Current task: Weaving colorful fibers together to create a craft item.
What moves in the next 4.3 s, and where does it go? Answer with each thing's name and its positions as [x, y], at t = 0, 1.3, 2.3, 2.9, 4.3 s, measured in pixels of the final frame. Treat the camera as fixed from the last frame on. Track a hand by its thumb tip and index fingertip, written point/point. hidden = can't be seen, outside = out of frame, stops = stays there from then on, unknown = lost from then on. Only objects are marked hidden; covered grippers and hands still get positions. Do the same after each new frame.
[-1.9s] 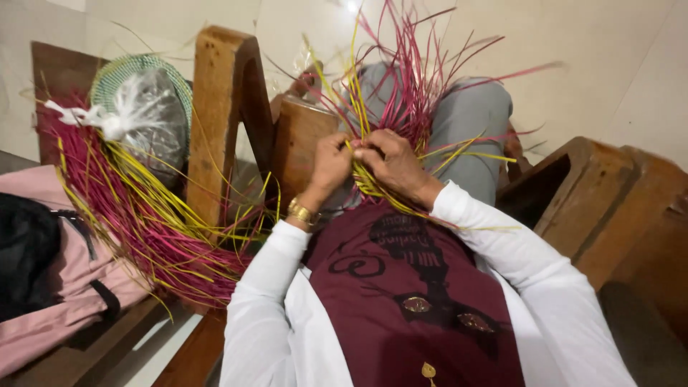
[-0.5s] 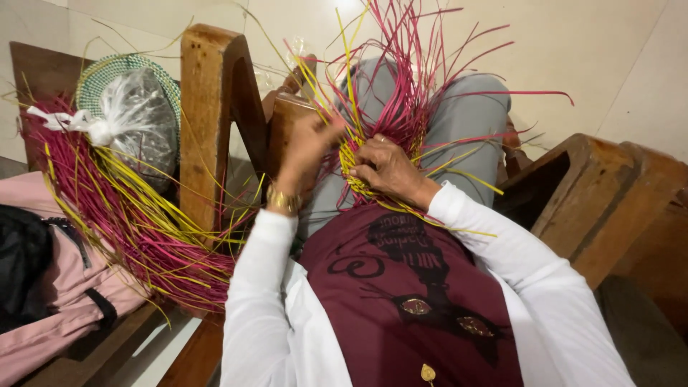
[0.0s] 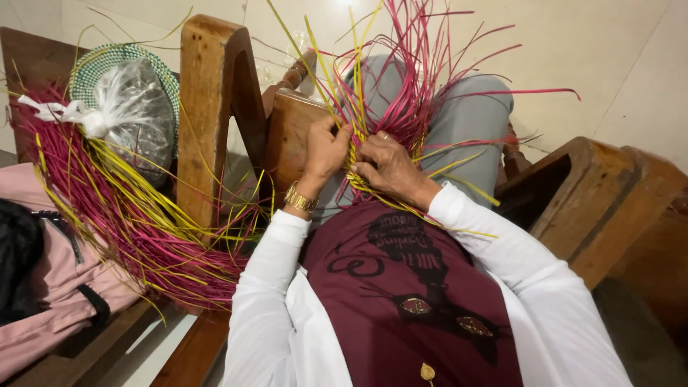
pink and yellow woven fiber piece: [387, 144] [374, 164] stops
left hand: [348, 126]/[348, 130] [174, 177]/[169, 170] [125, 210]/[129, 200] [120, 221]/[133, 211] [136, 224]/[145, 232]
right hand: [350, 165]/[357, 162] [391, 128]/[397, 130] [397, 124]/[400, 124] [397, 129]/[400, 126] [392, 136]/[394, 134]

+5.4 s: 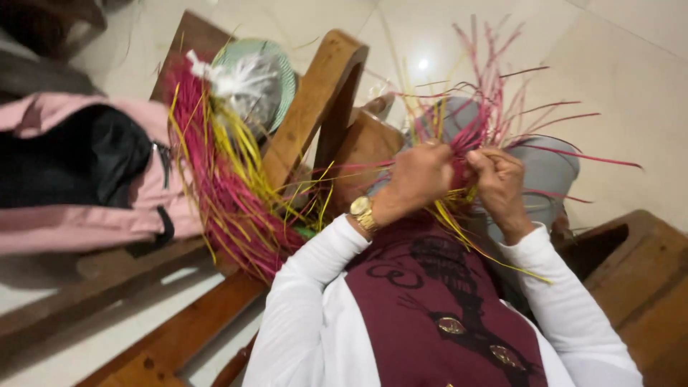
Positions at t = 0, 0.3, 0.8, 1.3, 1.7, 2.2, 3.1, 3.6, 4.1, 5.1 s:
single yellow fiber strand: [371, 171] [453, 136] [474, 133] [438, 179] [452, 169] [439, 141] [448, 151] [468, 153] [458, 136] [459, 154]
left hand: [447, 161]/[446, 160] [395, 136]/[396, 134] [369, 145]/[377, 142] [435, 178]/[438, 181] [438, 181]/[448, 180] [350, 169]/[361, 166] [391, 150]/[392, 148] [470, 155]/[473, 148] [385, 107]/[393, 120] [460, 148]/[460, 144]
right hand: [472, 149]/[467, 156] [519, 128]/[512, 141] [600, 112]/[590, 118] [441, 181]/[438, 174] [475, 153]/[472, 149] [617, 120]/[608, 117] [503, 140]/[495, 140] [467, 151]/[470, 144] [506, 140]/[508, 132] [456, 160]/[454, 157]

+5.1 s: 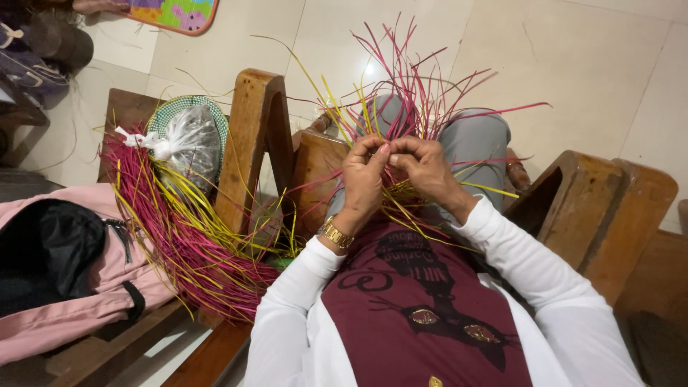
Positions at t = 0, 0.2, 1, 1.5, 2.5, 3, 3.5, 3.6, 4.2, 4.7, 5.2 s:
single yellow fiber strand: [388, 151] [370, 144] [385, 170] [375, 180] [368, 156] [373, 162] hidden hidden hidden hidden hidden
left hand: [386, 145]/[386, 142] [326, 131]/[326, 136] [384, 180]/[383, 167] [367, 184]/[370, 180] [367, 153]/[361, 152] [374, 156]/[373, 158] [374, 158]/[377, 159] [376, 154]/[382, 156] [369, 155]/[369, 164] stops
right hand: [388, 157]/[385, 154] [395, 154]/[389, 154] [389, 168]/[385, 165] [385, 185]/[383, 185] [377, 167]/[376, 165] [379, 169]/[376, 170] [381, 152]/[376, 148] [381, 147]/[380, 143] [374, 174]/[375, 175] [370, 168]/[365, 162] [373, 173]/[368, 170]

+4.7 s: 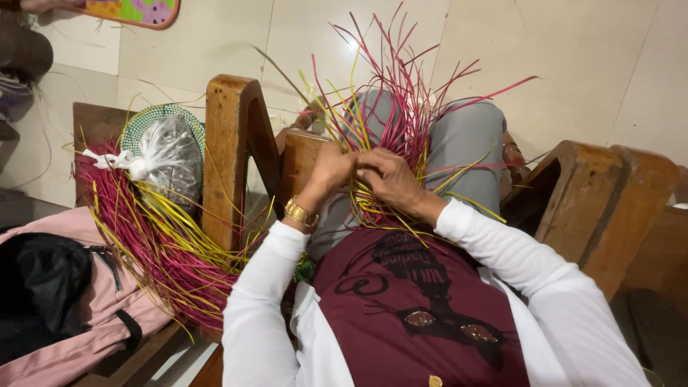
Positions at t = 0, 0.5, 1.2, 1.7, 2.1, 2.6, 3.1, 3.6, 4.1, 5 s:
left hand: [355, 155]/[354, 164] [357, 157]/[357, 160] [361, 150]/[361, 158] [349, 146]/[348, 151] [357, 147]/[362, 141] [353, 154]/[359, 148] [359, 150]/[352, 155] [360, 156]/[360, 157] stops
right hand: [357, 171]/[352, 165] [361, 175]/[356, 172] [415, 128]/[419, 109] [371, 162]/[367, 155] [373, 162]/[371, 158] [373, 163]/[371, 157] [371, 163]/[372, 162] [369, 163]/[374, 165] [369, 156]/[364, 147] [371, 158]/[369, 160]

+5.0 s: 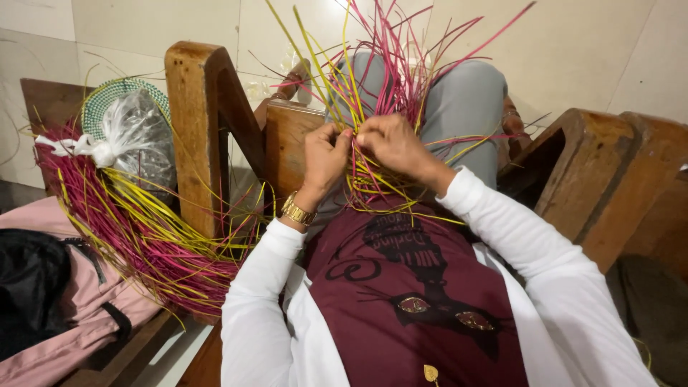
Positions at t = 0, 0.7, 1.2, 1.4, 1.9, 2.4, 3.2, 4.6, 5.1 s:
left hand: [349, 131]/[348, 142] [348, 137]/[351, 139] [346, 135]/[349, 136] [348, 135]/[349, 138] [349, 135]/[349, 136] [323, 115]/[325, 127] [346, 141]/[349, 149] [336, 149]/[342, 150] [337, 151]/[342, 152]
right hand: [360, 137]/[358, 140] [357, 143]/[358, 142] [360, 144]/[355, 144] [357, 154]/[353, 149] [358, 159]/[356, 150] [357, 162]/[355, 152] [350, 152]/[344, 133] [349, 155]/[335, 137] [339, 154]/[331, 148]

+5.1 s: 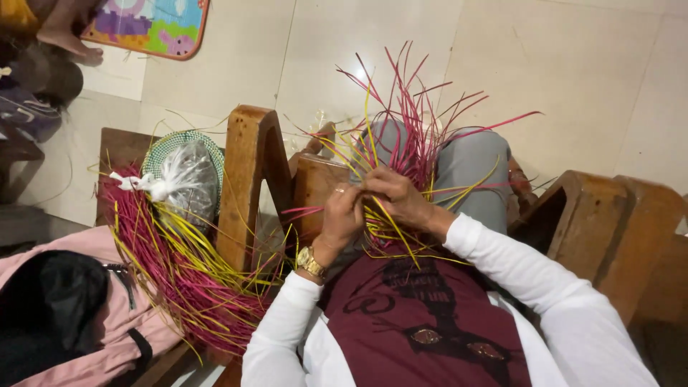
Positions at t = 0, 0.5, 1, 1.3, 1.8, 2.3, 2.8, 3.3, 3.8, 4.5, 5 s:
pink and yellow woven fiber piece: [398, 193] [394, 195] [393, 194] [396, 194] [392, 197] [396, 194] [393, 198] [391, 195] [395, 198] [380, 213] [377, 209]
left hand: [360, 193]/[365, 194] [358, 187]/[364, 188] [359, 191]/[364, 190] [363, 196]/[365, 198] [360, 191]/[362, 188] [365, 189]/[370, 188] [362, 185]/[365, 184] [369, 185]/[367, 178] [359, 155]/[349, 152] [207, 237]/[204, 223] [139, 273]/[142, 265]
right hand: [363, 194]/[356, 189] [367, 196]/[359, 192] [367, 201]/[357, 199] [370, 195]/[360, 190] [372, 200]/[361, 198] [367, 192]/[370, 191] [363, 214]/[372, 209] [365, 215]/[374, 211] [365, 219]/[371, 212] [380, 198]/[385, 196] [383, 192]/[387, 192]

